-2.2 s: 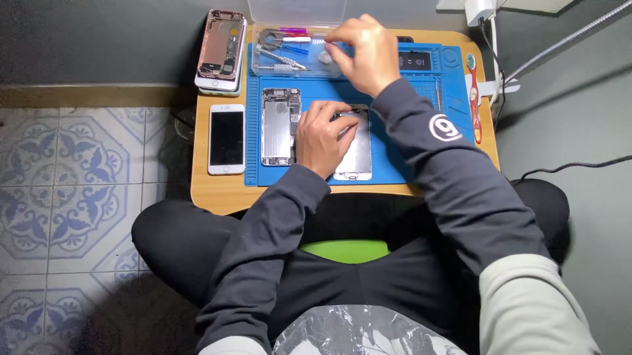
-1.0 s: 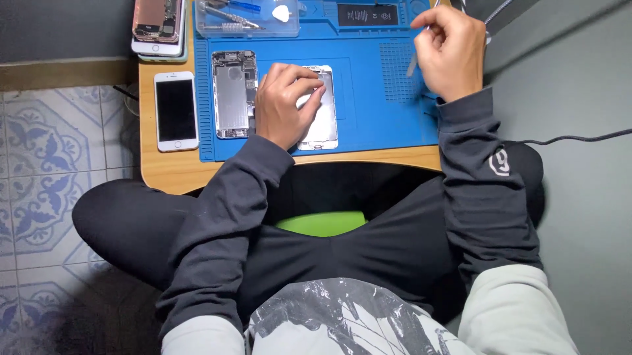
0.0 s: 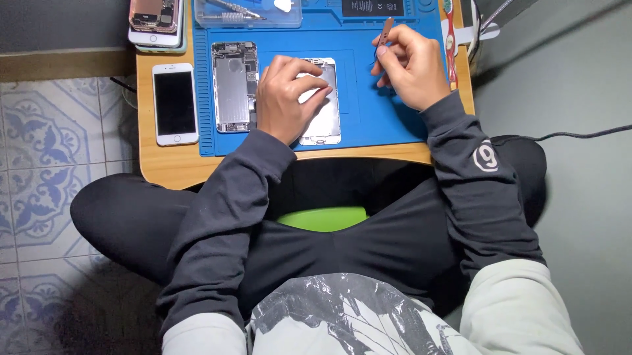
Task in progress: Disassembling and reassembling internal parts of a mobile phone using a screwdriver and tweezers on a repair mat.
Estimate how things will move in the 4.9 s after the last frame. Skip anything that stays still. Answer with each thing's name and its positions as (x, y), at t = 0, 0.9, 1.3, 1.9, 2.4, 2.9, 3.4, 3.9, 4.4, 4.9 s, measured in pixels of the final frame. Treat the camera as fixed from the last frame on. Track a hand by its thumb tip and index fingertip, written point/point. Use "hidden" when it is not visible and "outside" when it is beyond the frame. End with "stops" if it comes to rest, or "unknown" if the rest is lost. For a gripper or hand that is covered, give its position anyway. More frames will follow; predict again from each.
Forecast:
metal tweezers: (383, 41) (397, 43) (396, 43) (371, 55) (367, 58) stops
right hand: (380, 47)/(376, 49) (382, 56)/(390, 59) (377, 55)/(384, 59) (352, 67)/(353, 70) (347, 72)/(348, 74) stops

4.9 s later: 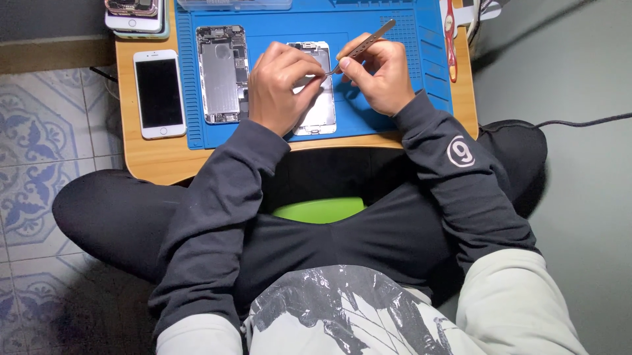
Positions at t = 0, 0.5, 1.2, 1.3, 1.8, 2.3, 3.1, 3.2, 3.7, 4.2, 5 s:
metal tweezers: (363, 45) (363, 46) outside outside outside outside (419, 10) (419, 13) (414, 30) (413, 39) (413, 39)
left hand: (322, 72)/(321, 74) (325, 75)/(318, 75) (325, 80)/(315, 56) (325, 79)/(315, 56) (325, 79)/(316, 59) (325, 79)/(316, 59) (326, 79)/(313, 48) (326, 78)/(313, 49) (326, 78)/(314, 49) (325, 79)/(313, 60) (325, 77)/(314, 51)
right hand: (340, 58)/(339, 61) (339, 59)/(337, 68) outside outside outside outside (429, 10)/outside (425, 16)/(421, 6) (412, 40)/(417, 22) outside outside

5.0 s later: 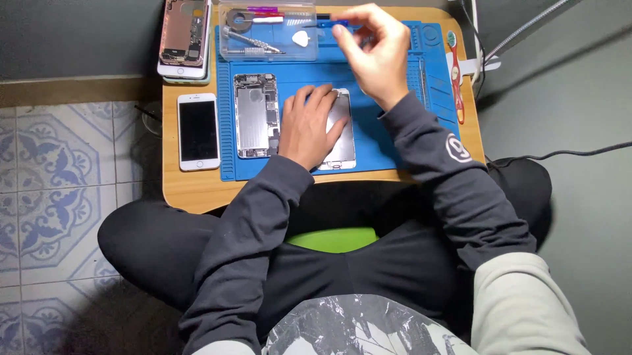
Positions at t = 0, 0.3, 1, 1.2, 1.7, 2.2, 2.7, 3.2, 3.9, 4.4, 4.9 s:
small blue screwdriver: (330, 24) (371, 64) (363, 69) (359, 68) (351, 74) (350, 78) stops
right hand: (335, 26)/(336, 20) (372, 64)/(371, 60) (357, 75)/(367, 54) (351, 75)/(365, 54) (345, 80)/(356, 62) (344, 75)/(351, 70) (346, 73)/(351, 66) (346, 76)/(343, 67) (345, 76)/(345, 65) (351, 74)/(348, 70) (345, 75)/(346, 72)

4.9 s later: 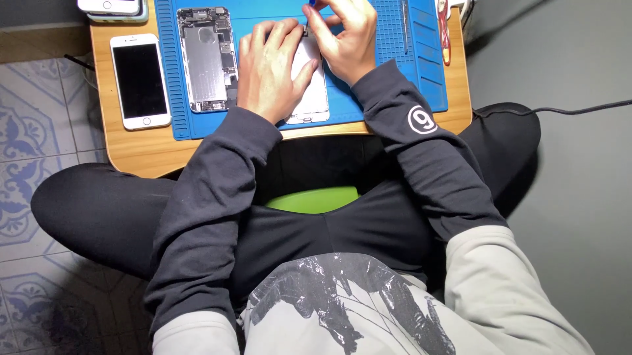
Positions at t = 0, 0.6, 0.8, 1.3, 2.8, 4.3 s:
left hand: (315, 59)/(301, 27) (315, 59)/(302, 26) (316, 59)/(302, 27) (315, 59)/(302, 27) (303, 48)/(300, 53) (302, 47)/(300, 51)
right hand: (308, 4)/outside (313, 5)/(312, 3) (309, 6)/(311, 3) (315, 2)/outside (325, 1)/outside (322, 1)/outside

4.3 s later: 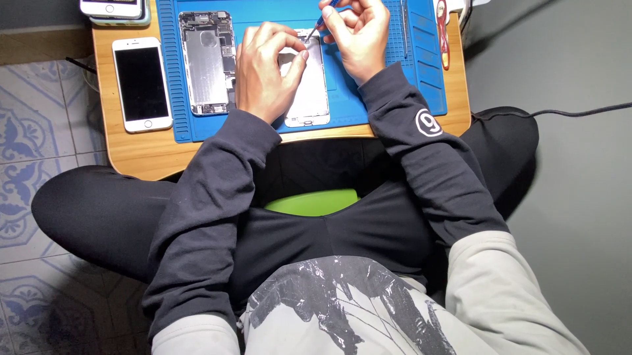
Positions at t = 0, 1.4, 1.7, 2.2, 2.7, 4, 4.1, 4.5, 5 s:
small blue screwdriver: (321, 20) (319, 24) (319, 24) (319, 23) (318, 24) (320, 24) (320, 24) (320, 23) (336, 3)
right hand: (324, 7)/(330, 3) (324, 10)/(328, 3) (324, 10)/(329, 3) (324, 11)/(331, 3) (324, 10)/(329, 3) (325, 11)/(332, 4) (324, 13)/(334, 5) (325, 12)/(336, 3) outside

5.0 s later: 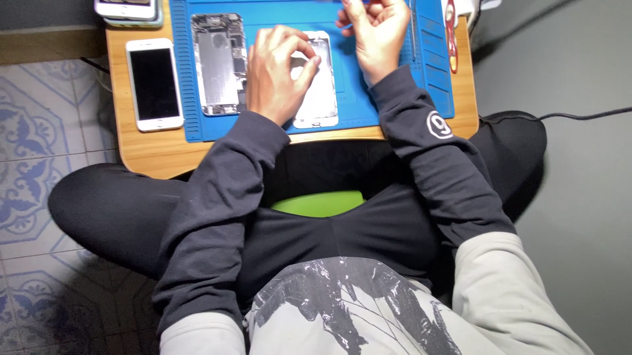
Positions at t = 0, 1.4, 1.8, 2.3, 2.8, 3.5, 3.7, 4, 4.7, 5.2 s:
metal tweezers: (415, 35) (415, 35) (415, 35) (422, 2) (424, 16) (426, 37) (427, 43) (406, 25) (400, 21) (398, 17)
small blue screwdriver: (346, 6) outside outside outside hidden hidden hidden hidden hidden hidden
left hand: (317, 57)/(309, 61) (313, 57)/(309, 62) (308, 53)/(310, 54) (306, 44)/(302, 53) (316, 50)/(309, 57) stops
right hand: outside outside (411, 13)/(420, 6) (410, 19)/(408, 9) (421, 16)/(427, 2) (429, 16)/(429, 9) (427, 10)/(417, 12) (398, 28)/(387, 21) (370, 31)/(368, 33) (368, 35)/(375, 32)

